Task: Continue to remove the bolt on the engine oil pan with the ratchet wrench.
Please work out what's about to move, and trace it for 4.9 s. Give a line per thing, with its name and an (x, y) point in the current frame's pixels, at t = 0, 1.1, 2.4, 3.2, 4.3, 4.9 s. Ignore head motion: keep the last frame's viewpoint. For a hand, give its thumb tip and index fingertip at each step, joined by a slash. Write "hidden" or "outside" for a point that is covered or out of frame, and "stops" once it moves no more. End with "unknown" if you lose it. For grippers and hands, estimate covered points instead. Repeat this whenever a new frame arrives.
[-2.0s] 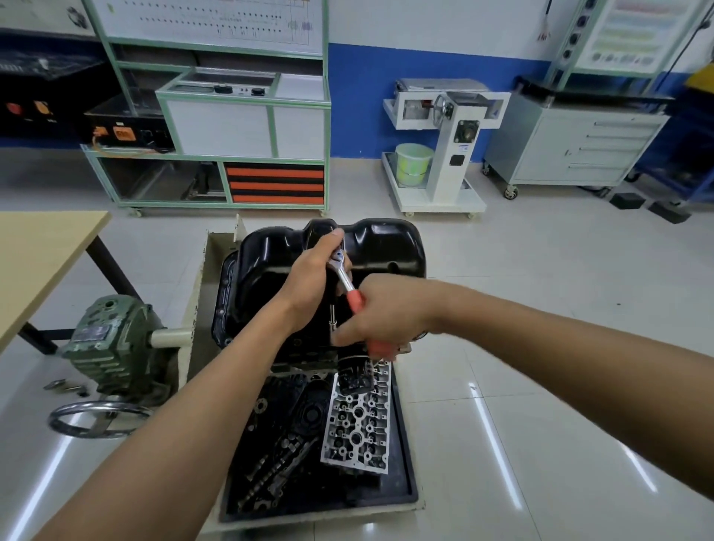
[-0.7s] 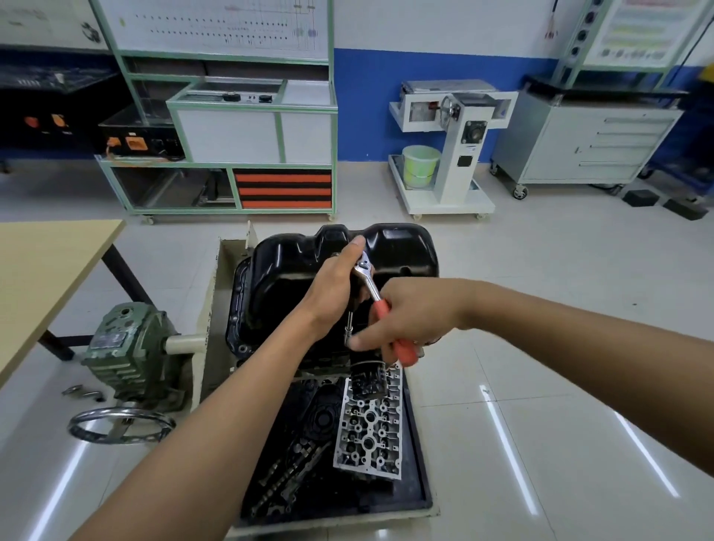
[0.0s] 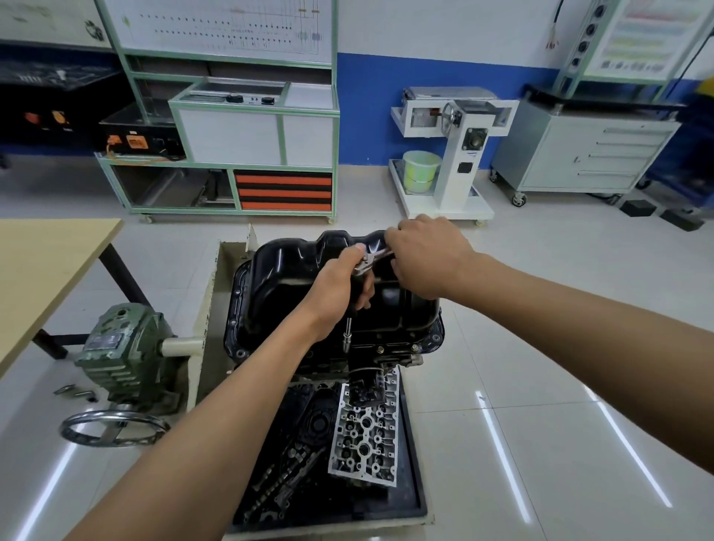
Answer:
red-handled ratchet wrench with socket extension: (385, 254) (370, 259) (369, 262) (378, 312) (394, 304) (390, 274)
left hand: (363, 246)/(367, 292) (381, 266)/(374, 306) (383, 271)/(379, 309) (366, 252)/(368, 290) (366, 247)/(386, 293) (386, 266)/(384, 312)
right hand: (397, 257)/(397, 248) (377, 242)/(363, 244) (375, 254)/(365, 258) (353, 319)/(407, 325) (381, 319)/(417, 319) (405, 259)/(385, 267)

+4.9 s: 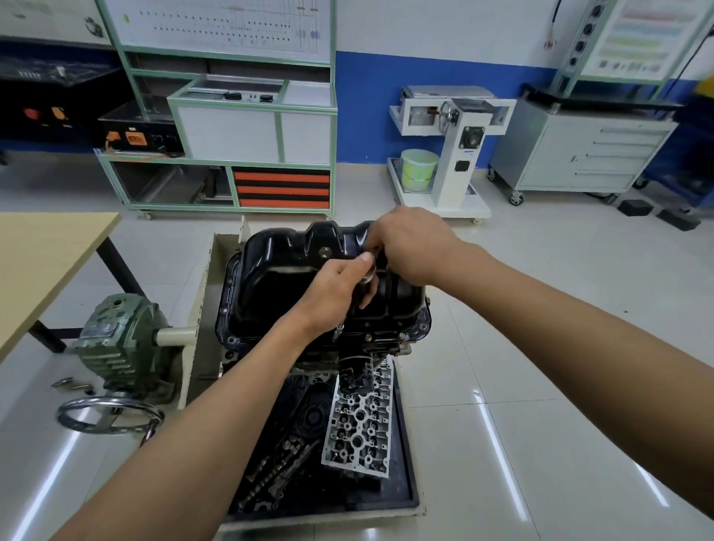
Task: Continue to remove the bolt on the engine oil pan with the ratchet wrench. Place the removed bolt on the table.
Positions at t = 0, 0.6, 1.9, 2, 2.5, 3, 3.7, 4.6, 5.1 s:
red-handled ratchet wrench with socket extension: (374, 261) (379, 252) (388, 269) (384, 276) (373, 258) (361, 260) (354, 255) (395, 267) (289, 226)
small metal bolt: hidden hidden hidden hidden hidden hidden hidden (336, 336) (205, 318)
left hand: (369, 253)/(368, 298) (344, 238)/(353, 282) (353, 241)/(372, 247) (358, 242)/(367, 245) (385, 263)/(379, 285) (340, 245)/(371, 285) (338, 255)/(365, 275) (340, 331)/(335, 338) (229, 322)/(226, 313)
right hand: (389, 246)/(370, 254) (389, 254)/(391, 257) (357, 297)/(391, 272) (351, 305)/(385, 282) (387, 260)/(368, 260) (354, 265)/(375, 267) (355, 288)/(350, 260) (372, 284)/(393, 279) (268, 230)/(291, 235)

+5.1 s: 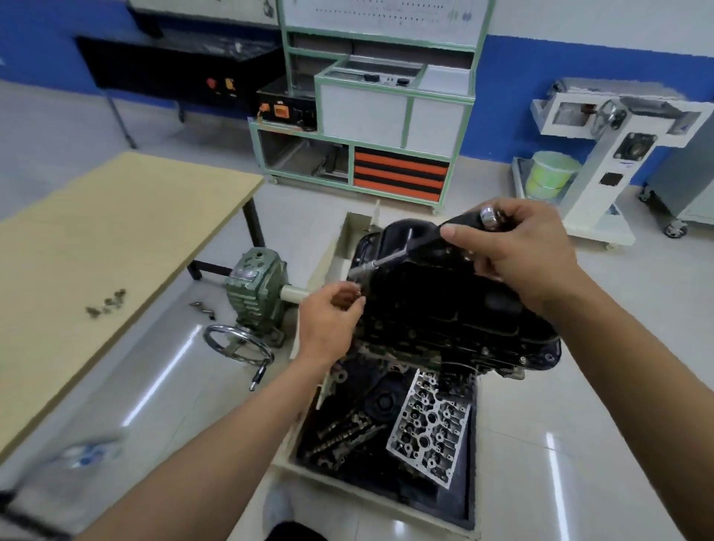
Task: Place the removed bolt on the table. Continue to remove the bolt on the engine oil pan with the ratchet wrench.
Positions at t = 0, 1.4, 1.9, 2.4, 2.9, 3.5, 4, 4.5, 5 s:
red-handled ratchet wrench with socket extension: (463, 226) (126, 260) (173, 226) (426, 223) (558, 281) (547, 303) (577, 330) (548, 287) (615, 320)
small metal bolt: (351, 292) (83, 309) (79, 276) hidden hidden hidden hidden hidden hidden
left hand: (363, 299)/(363, 291) (91, 321)/(89, 317) (131, 265)/(134, 250) (406, 206)/(438, 224) (526, 316)/(558, 287) (528, 330)/(554, 296) (529, 311)/(555, 286) (604, 328)/(542, 360) (593, 279)/(552, 332)
right hand: (443, 227)/(460, 235) (120, 263)/(126, 258) (162, 232)/(170, 228) (389, 237)/(406, 236) (515, 302)/(543, 293) (527, 312)/(536, 310) (587, 355)/(630, 369) (555, 280)/(510, 260) (621, 328)/(640, 339)

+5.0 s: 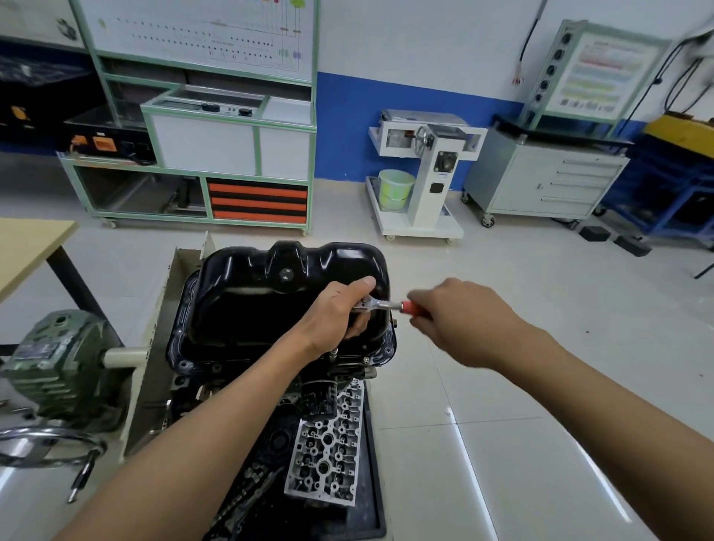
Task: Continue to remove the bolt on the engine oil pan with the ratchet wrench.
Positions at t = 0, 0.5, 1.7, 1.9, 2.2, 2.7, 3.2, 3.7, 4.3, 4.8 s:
red-handled ratchet wrench with socket extension: (402, 307) (388, 336) (359, 360) (374, 351) (389, 286) (393, 284) (360, 348) (374, 285) (382, 329) (392, 313)
left hand: (375, 276)/(358, 330) (364, 284)/(357, 328) (351, 268)/(358, 325) (348, 259)/(359, 322) (373, 269)/(363, 327) (363, 258)/(360, 324) (367, 268)/(362, 315) (387, 300)/(368, 347) (360, 263)/(358, 315) (364, 279)/(359, 326)
right hand: (410, 312)/(424, 317) (387, 364)/(421, 369) (333, 380)/(401, 390) (359, 372)/(400, 389) (404, 280)/(392, 280) (393, 287)/(404, 295) (337, 348)/(387, 357) (389, 280)/(368, 276) (376, 330)/(399, 344) (393, 318)/(405, 330)

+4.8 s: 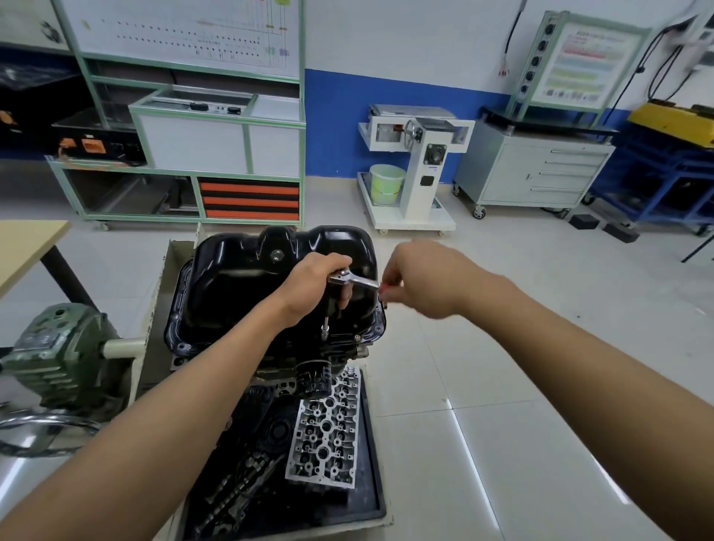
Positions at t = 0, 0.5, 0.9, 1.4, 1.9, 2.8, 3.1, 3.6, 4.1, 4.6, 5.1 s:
red-handled ratchet wrench with socket extension: (377, 286) (355, 261) (375, 308) (370, 281) (377, 258) (374, 276) (350, 253) (374, 293) (376, 291) (362, 256) (372, 296)
left hand: (349, 255)/(347, 299) (354, 247)/(341, 303) (355, 247)/(350, 297) (364, 267)/(350, 306) (347, 237)/(346, 291) (348, 260)/(346, 305) (358, 250)/(343, 308) (337, 233)/(346, 291) (348, 243)/(350, 303) (345, 235)/(343, 300) (334, 243)/(341, 295)
right hand: (378, 290)/(389, 301) (368, 254)/(352, 248) (362, 314)/(389, 321) (370, 279)/(384, 285) (383, 256)/(386, 263) (381, 278)/(384, 281) (360, 249)/(338, 246) (366, 301)/(385, 306) (376, 300)/(379, 304) (369, 258)/(358, 244) (364, 304)/(394, 313)

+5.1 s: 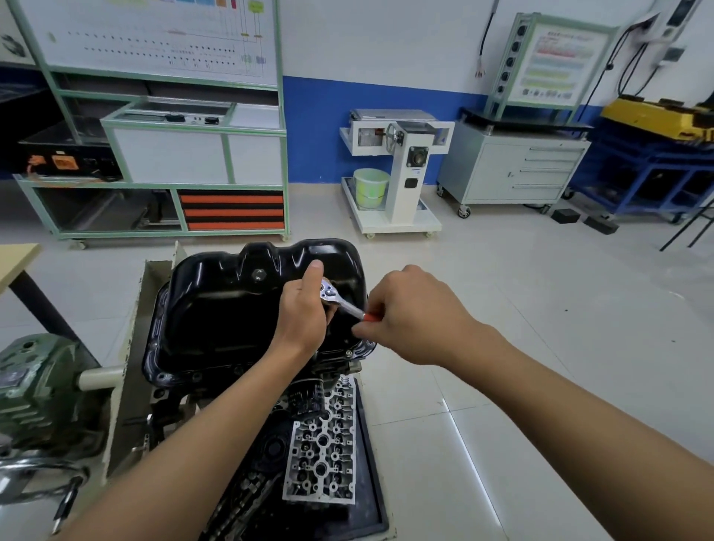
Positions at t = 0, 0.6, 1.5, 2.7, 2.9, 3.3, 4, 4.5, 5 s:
red-handled ratchet wrench with socket extension: (361, 315) (345, 283) (365, 289) (348, 272) (366, 291) (345, 336) (321, 264) (369, 295) (355, 320)
left hand: (319, 260)/(329, 313) (343, 268)/(331, 320) (321, 263)/(331, 310) (346, 278)/(331, 323) (336, 272)/(329, 318) (339, 269)/(335, 309) (345, 283)/(328, 321) (328, 256)/(338, 303) (320, 253)/(334, 312)
right hand: (353, 324)/(385, 333) (352, 275)/(350, 274) (366, 293)/(381, 296) (353, 274)/(343, 264) (369, 295)/(370, 294) (325, 347)/(367, 350) (327, 258)/(310, 250) (367, 300)/(383, 304) (343, 336)/(386, 337)

